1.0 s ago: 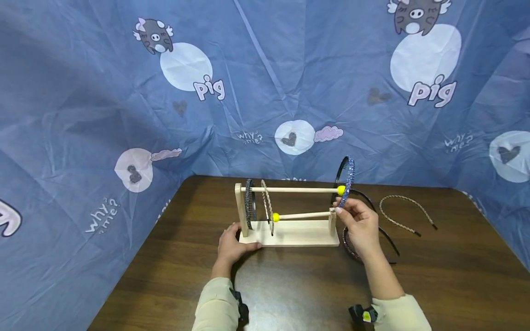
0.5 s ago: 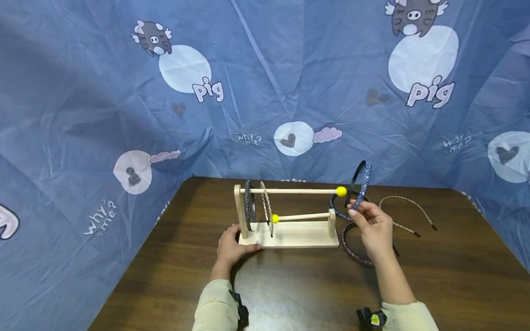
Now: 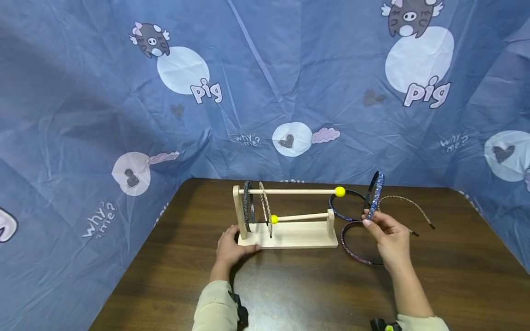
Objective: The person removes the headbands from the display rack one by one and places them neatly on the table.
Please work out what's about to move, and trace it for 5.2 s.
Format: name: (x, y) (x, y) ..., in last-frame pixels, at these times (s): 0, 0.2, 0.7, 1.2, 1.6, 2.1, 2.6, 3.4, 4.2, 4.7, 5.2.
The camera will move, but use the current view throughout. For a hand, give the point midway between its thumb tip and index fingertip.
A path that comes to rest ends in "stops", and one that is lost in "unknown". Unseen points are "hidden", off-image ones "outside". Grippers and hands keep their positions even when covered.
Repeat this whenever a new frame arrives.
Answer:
blue sparkly headband: (377, 191) (381, 196) (397, 204) (394, 215) (393, 222) (397, 233) (410, 244) (406, 248) (414, 249) stops
right hand: (358, 213) (366, 218) (383, 226) (388, 240) (393, 250) (406, 262) (417, 269) (415, 269) (407, 253) (391, 238) (367, 231)

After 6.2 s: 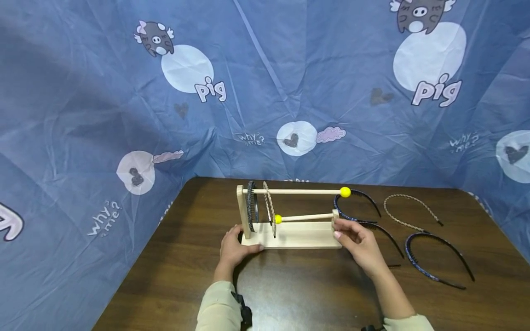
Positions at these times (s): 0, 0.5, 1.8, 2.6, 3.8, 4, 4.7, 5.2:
beige braided headband: (270, 206) (270, 206) (270, 208) (280, 197) (314, 184) (320, 182) (345, 177) (360, 177)
right hand: (328, 225) (306, 226) (270, 227) (279, 217) (307, 207) (314, 207) (332, 204) (345, 203)

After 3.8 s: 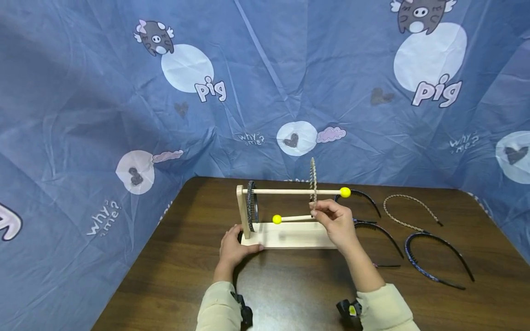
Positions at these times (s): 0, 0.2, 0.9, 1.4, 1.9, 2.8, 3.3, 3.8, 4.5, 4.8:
beige braided headband: (314, 184) (320, 182) (345, 178) (361, 178) (379, 185) (421, 197) (452, 208) (471, 218) (485, 226) (480, 229)
right hand: (307, 207) (314, 207) (332, 204) (345, 203) (361, 209) (401, 218) (422, 224) (439, 230) (456, 237) unknown

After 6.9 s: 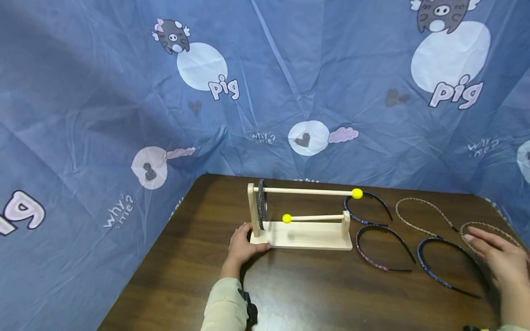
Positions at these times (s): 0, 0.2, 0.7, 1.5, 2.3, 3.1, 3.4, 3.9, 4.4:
right hand: (450, 226) (438, 228) (410, 234) (360, 226) (320, 219) (288, 218) (276, 218) (264, 223) (270, 224)

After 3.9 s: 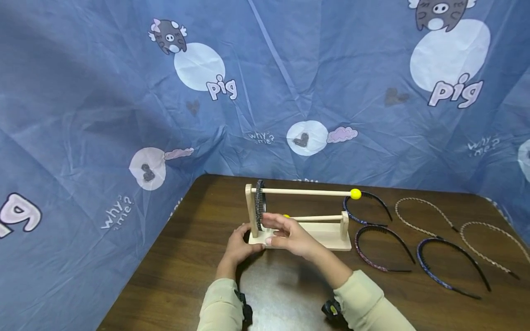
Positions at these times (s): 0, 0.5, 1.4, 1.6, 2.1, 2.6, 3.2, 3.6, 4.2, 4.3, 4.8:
dark gray sparkly headband: (259, 203) (265, 204) (281, 188) (287, 186) (313, 178) (336, 179) (362, 181) (375, 186) (383, 210) (382, 214) (374, 229)
right hand: (262, 224) (268, 225) (282, 215) (287, 212) (308, 205) (328, 207) (348, 209) (360, 214) (368, 233) (368, 237) (363, 254)

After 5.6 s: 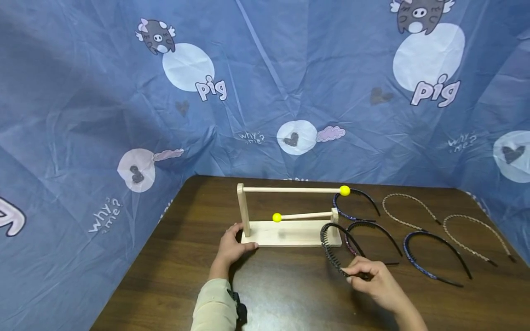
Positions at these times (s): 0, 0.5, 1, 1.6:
dark gray sparkly headband: (335, 246) (322, 265) (317, 271) hidden
right hand: (339, 271) (333, 284) (327, 289) unknown

